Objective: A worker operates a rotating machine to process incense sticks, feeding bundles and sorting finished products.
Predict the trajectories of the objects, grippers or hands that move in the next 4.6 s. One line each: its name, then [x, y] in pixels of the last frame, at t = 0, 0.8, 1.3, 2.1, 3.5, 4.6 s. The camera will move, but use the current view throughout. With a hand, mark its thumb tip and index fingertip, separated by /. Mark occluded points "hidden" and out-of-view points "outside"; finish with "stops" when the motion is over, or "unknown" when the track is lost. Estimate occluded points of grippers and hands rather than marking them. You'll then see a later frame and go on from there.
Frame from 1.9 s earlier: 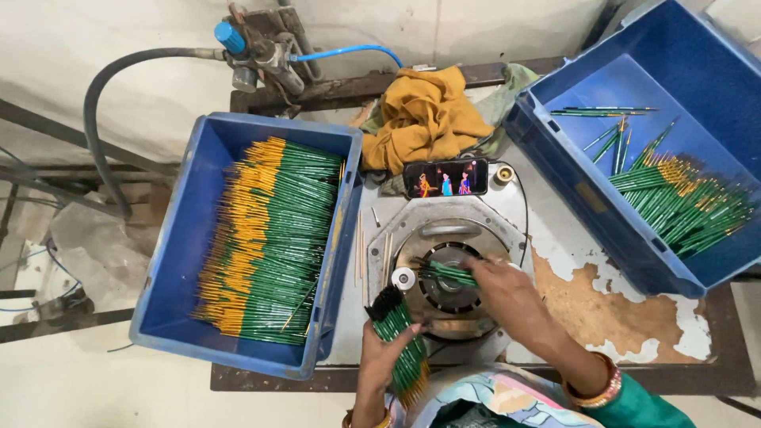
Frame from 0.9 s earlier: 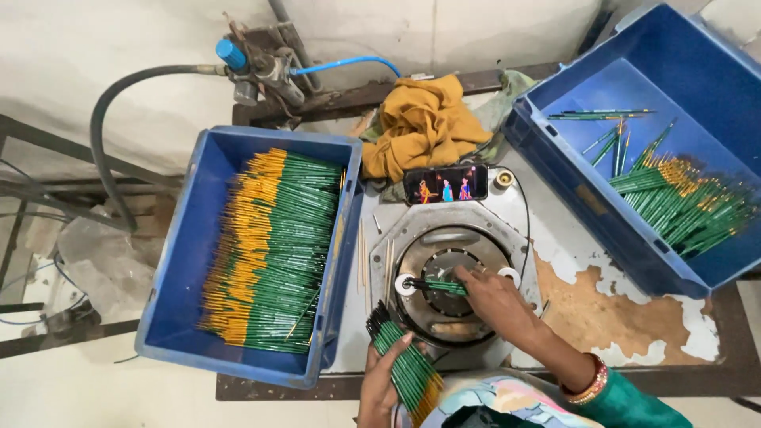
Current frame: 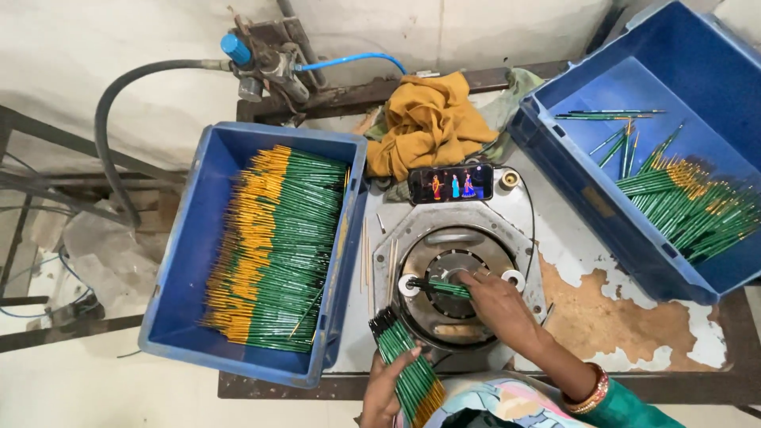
small bunch of green paintbrushes: [453, 289] [451, 289] [446, 340] [456, 312] [450, 296] [441, 330]
left hand: [412, 347]/[404, 337] [408, 347]/[397, 338] [445, 357]/[437, 331] [425, 354]/[412, 329] [406, 352]/[406, 343] [434, 348]/[423, 332]
right hand: [478, 294]/[460, 274] [474, 295]/[459, 273] [456, 357]/[452, 337] [453, 325]/[442, 302] [466, 301]/[452, 276] [454, 338]/[440, 311]

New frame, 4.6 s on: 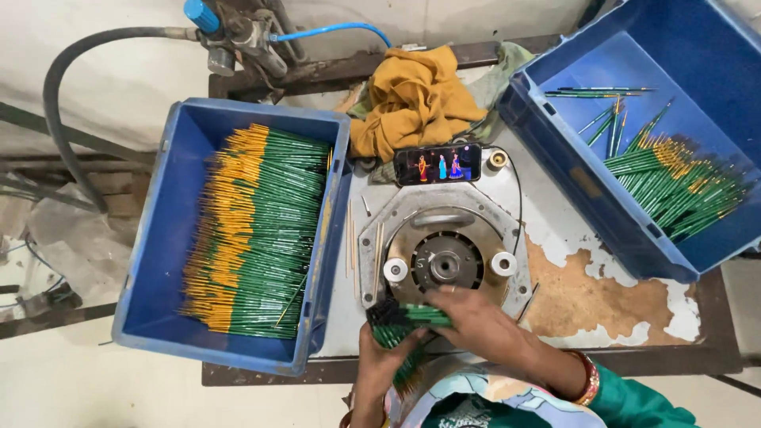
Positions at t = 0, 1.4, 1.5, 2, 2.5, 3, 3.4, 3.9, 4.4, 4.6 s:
bundle of green and yellow paintbrushes: [395, 338] [393, 358] [393, 351] [398, 347] [398, 345] [391, 358] [402, 339] [391, 352] [390, 335] [398, 347]
small bunch of green paintbrushes: [428, 316] [442, 283] [452, 277] [451, 282] [428, 327] [441, 279] [437, 321] [445, 275] [447, 271] [441, 275]
left hand: [420, 334]/[410, 317] [403, 339]/[393, 328] [408, 338]/[398, 325] [410, 328]/[406, 316] [423, 341]/[413, 326] [396, 341]/[389, 330] [427, 333]/[417, 310] [404, 334]/[401, 327] [413, 327]/[406, 318] [405, 335]/[400, 327]
right hand: [441, 324]/[428, 298] [463, 286]/[447, 264] [454, 294]/[439, 268] [476, 286]/[458, 255] [439, 334]/[433, 314] [463, 285]/[447, 257] [447, 326]/[438, 306] [463, 284]/[448, 259] [472, 294]/[461, 259] [468, 284]/[451, 259]

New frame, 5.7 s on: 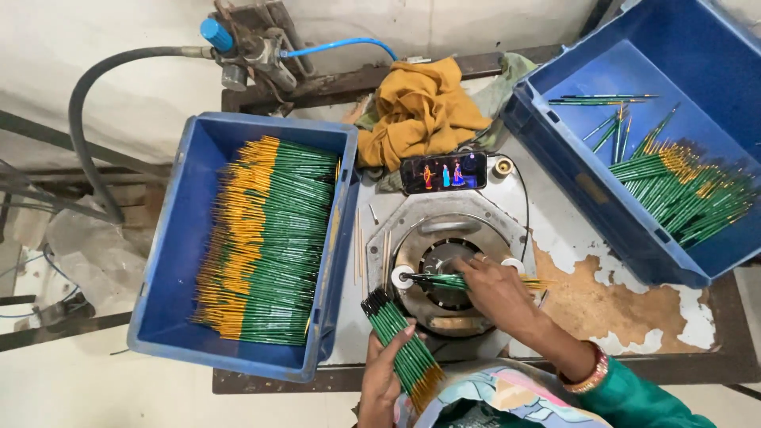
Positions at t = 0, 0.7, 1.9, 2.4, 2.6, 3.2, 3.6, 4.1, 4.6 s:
bundle of green and yellow paintbrushes: [401, 346] [409, 341] [396, 356] [405, 347] [386, 336] [340, 332] [390, 346] [406, 347] [406, 346]
small bunch of green paintbrushes: [449, 281] [441, 330] [450, 284] [437, 331] [468, 278] [467, 282] [457, 280] [454, 291] [462, 285]
left hand: [408, 332]/[399, 320] [431, 343]/[425, 326] [403, 335]/[401, 325] [427, 345]/[421, 330] [399, 324]/[398, 316] [344, 309]/[340, 302] [402, 335]/[400, 322] [430, 344]/[419, 327] [422, 335]/[413, 320]
right hand: [478, 290]/[460, 257] [456, 339]/[446, 325] [473, 294]/[457, 261] [442, 341]/[444, 328] [478, 293]/[466, 266] [448, 294]/[456, 285] [436, 300]/[443, 299] [432, 305]/[441, 305] [441, 297]/[442, 291]

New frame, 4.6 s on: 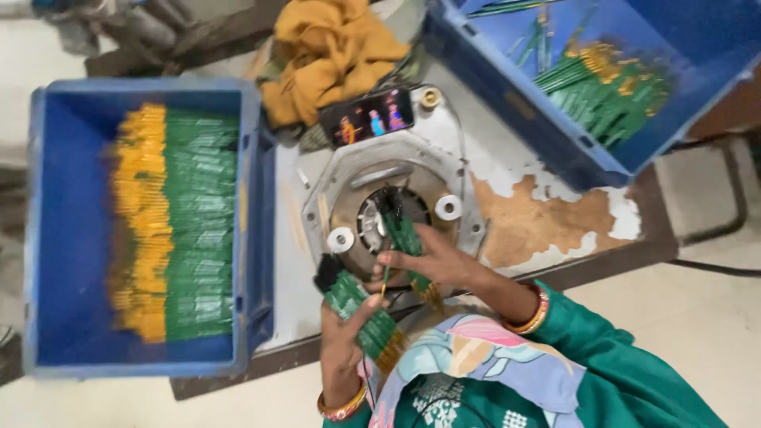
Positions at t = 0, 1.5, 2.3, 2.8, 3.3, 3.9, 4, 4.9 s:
bundle of green and yellow paintbrushes: [359, 311] [352, 329] [352, 322] [353, 320] [361, 310] [336, 304] [336, 304] [346, 314]
small bunch of green paintbrushes: hidden [390, 290] [405, 215] [387, 228] [370, 291] [437, 225] [441, 221] [422, 234]
left hand: [374, 298]/[364, 283] [368, 315]/[362, 302] [368, 312]/[364, 302] [354, 298]/[352, 289] [385, 312]/[377, 295] [350, 284]/[350, 280] [343, 286]/[344, 281] [359, 297]/[356, 287]
right hand: [386, 257]/[387, 249] [406, 259]/[402, 258] [387, 246]/[384, 240] [405, 235]/[397, 217] [387, 287]/[383, 271] [440, 232]/[432, 224] [435, 226]/[424, 212] [422, 239]/[418, 224]

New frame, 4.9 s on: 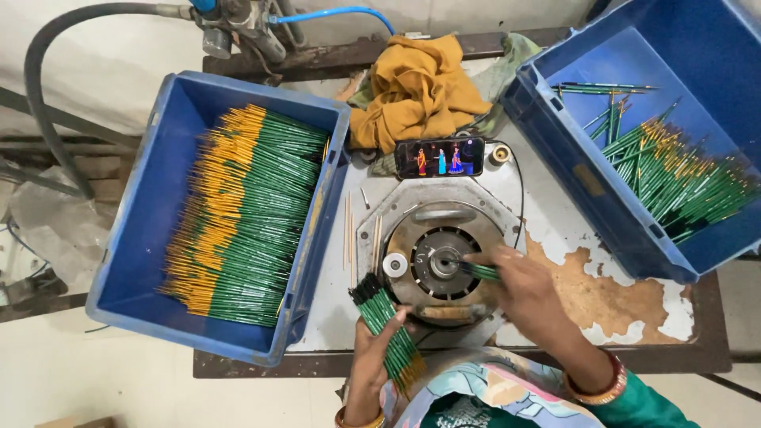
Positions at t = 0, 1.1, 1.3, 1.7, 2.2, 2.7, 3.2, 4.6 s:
bundle of green and yellow paintbrushes: [386, 333] [391, 348] [397, 340] [392, 336] [393, 332] [389, 336] [414, 351] [389, 323]
small bunch of green paintbrushes: [482, 271] [450, 268] [463, 279] [458, 261] [438, 298] [448, 266] [435, 329] [476, 262]
left hand: [403, 319]/[400, 310] [400, 332]/[397, 319] [417, 333]/[411, 322] [410, 320]/[406, 311] [415, 331]/[401, 318] [396, 322]/[395, 315] [441, 348]/[437, 324] [409, 314]/[409, 307]
right hand: [480, 275]/[479, 261] [469, 274]/[452, 249] [450, 292]/[437, 273] [486, 277]/[473, 251] [448, 305]/[433, 291] [468, 275]/[454, 252] [442, 339]/[440, 323] [486, 273]/[475, 259]

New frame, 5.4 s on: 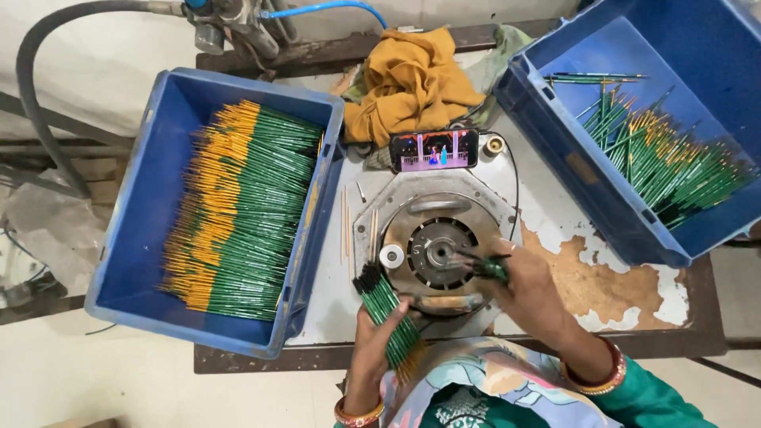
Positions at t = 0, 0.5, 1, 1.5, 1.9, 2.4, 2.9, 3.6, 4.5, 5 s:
bundle of green and yellow paintbrushes: [388, 320] [385, 336] [388, 336] [399, 327] [387, 333] [395, 330] [390, 333] [390, 339] [388, 335] [374, 323]
small bunch of green paintbrushes: [489, 267] [449, 273] [442, 265] [432, 315] [437, 258] [459, 295] [443, 255] [436, 264] [438, 261] [454, 258]
left hand: [406, 313]/[404, 304] [406, 327]/[399, 315] [400, 318]/[398, 310] [420, 332]/[415, 314] [396, 321]/[391, 309] [418, 322]/[415, 309] [405, 326]/[401, 315] [398, 325]/[397, 314] [398, 322]/[396, 312] [393, 312]/[386, 304]
right hand: [472, 283]/[458, 261] [444, 282]/[432, 262] [473, 269]/[456, 245] [443, 322]/[433, 305] [464, 268]/[449, 240] [459, 306]/[451, 286] [458, 271]/[443, 252] [462, 270]/[444, 245] [456, 270]/[445, 244] [475, 273]/[465, 247]

